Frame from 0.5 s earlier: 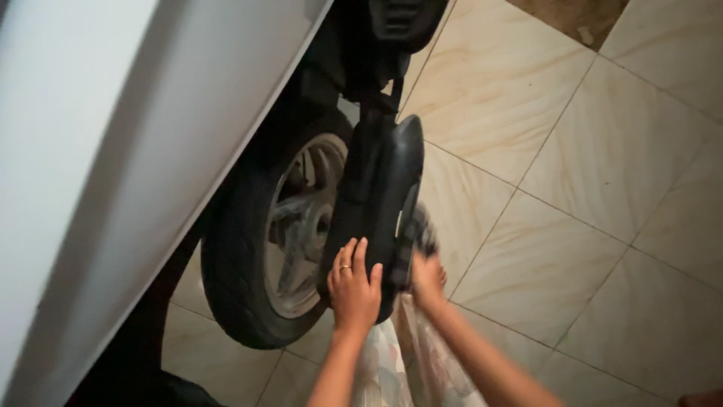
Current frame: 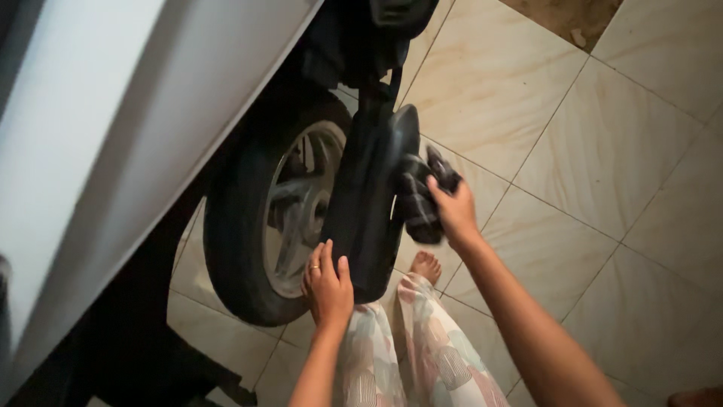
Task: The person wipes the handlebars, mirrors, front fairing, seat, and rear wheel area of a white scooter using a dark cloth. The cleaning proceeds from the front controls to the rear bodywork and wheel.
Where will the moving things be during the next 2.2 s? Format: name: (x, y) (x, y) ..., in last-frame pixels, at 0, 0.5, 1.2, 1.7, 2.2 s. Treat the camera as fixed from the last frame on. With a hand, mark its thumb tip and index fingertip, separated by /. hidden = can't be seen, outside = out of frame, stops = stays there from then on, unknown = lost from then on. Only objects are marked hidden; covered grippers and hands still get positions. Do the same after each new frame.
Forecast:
dark plaid cloth: (424, 194) (377, 332) (65, 177) outside outside
left hand: (343, 260)/(329, 242) (329, 264)/(316, 245) (50, 198)/outside (89, 166)/(40, 152) (24, 122)/(30, 148)
right hand: (429, 179)/(434, 175) (390, 325)/(362, 305) (80, 277)/(40, 206) outside (51, 106)/outside

